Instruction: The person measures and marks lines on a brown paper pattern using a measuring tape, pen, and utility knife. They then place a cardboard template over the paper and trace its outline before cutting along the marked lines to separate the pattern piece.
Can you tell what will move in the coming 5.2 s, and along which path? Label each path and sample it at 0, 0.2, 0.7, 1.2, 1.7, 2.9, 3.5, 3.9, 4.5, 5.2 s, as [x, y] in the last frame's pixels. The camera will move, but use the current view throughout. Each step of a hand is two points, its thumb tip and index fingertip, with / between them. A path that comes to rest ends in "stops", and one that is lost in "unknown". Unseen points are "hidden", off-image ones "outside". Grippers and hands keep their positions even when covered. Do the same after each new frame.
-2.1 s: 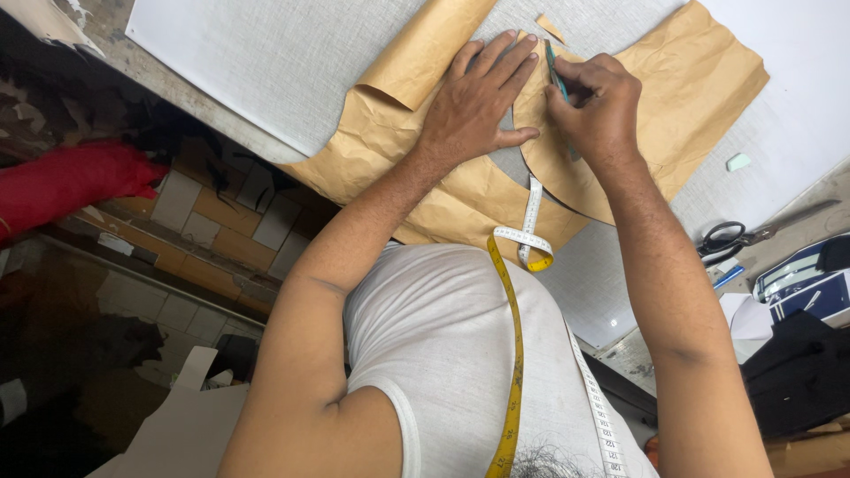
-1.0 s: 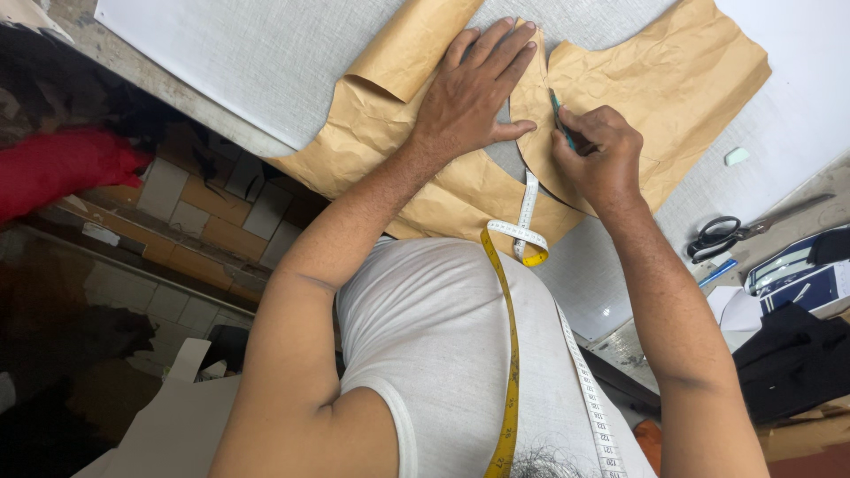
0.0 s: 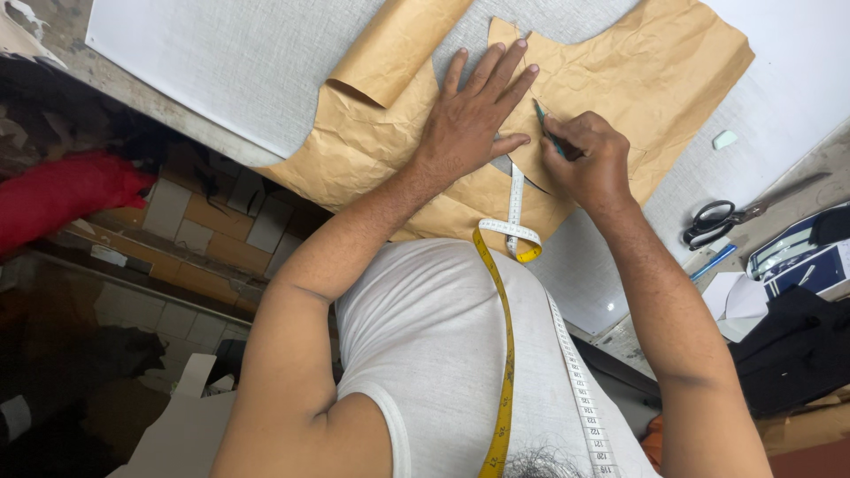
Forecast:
teal utility knife: [551, 133] [560, 149] [558, 148] [576, 135] [560, 87] [577, 138] [589, 165] [612, 196] [626, 223] [606, 185]
brown paper pattern piece: [635, 93] [633, 95] [625, 107] [628, 72] [638, 67] [624, 74] [620, 90] [621, 102] [644, 92] [622, 85]
left hand: [527, 143]/[533, 68] [526, 143]/[532, 68] [517, 138]/[530, 43] [532, 70]/[542, 4] [535, 113]/[549, 31] [530, 112]/[547, 26] [530, 113]/[546, 29] [529, 117]/[545, 32] [566, 166]/[606, 122] [577, 165]/[609, 134]
right hand: [546, 142]/[546, 120] [551, 152]/[552, 131] [563, 157]/[564, 133] [580, 154]/[588, 124] [559, 98]/[564, 70] [570, 138]/[570, 119] [587, 165]/[584, 151] [615, 195]/[610, 184] [641, 223]/[664, 202] [626, 187]/[643, 170]

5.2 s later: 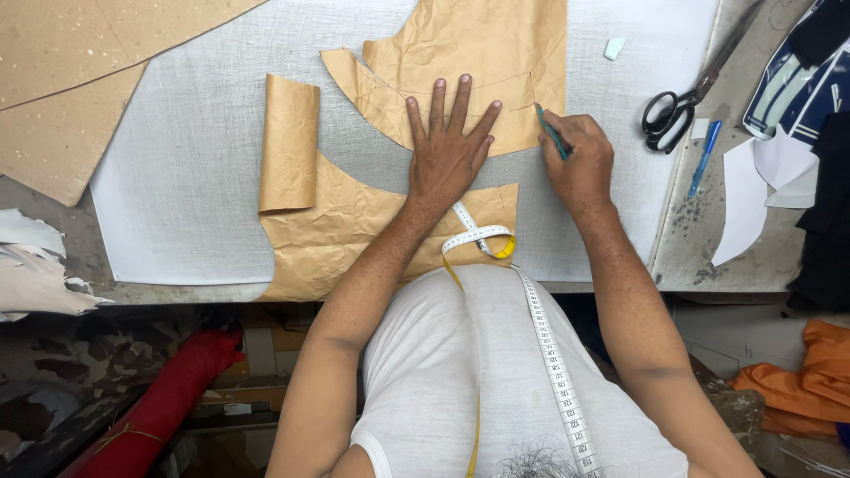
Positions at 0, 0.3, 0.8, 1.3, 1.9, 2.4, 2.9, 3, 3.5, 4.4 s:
teal utility knife: [554, 135] [549, 143] [566, 190] [620, 183] stops
brown paper pattern piece: [481, 60] [479, 59] [487, 53] [485, 39] [478, 66] [477, 25] [588, 21] [565, 25] [550, 39] [525, 61]
curved brown paper strip: hidden hidden [413, 126] [427, 126] [432, 152] [438, 128] [479, 110] [476, 109] [500, 140] [373, 90]
left hand: [493, 143]/[499, 104] [494, 144]/[499, 105] [493, 146]/[489, 99] [488, 146]/[479, 98] [423, 164]/[409, 116] [443, 150]/[428, 100] [470, 138]/[451, 88] [486, 126]/[470, 85] [497, 128]/[494, 125] [364, 107]/[367, 91]
right hand: [545, 136]/[548, 114] [546, 144]/[546, 126] [564, 188]/[566, 170] [571, 179]/[573, 160] [501, 134]/[519, 97] [509, 60]/outside [605, 74]/[632, 43] [585, 81]/[607, 51] [581, 79]/[607, 43] [554, 106]/[587, 57]

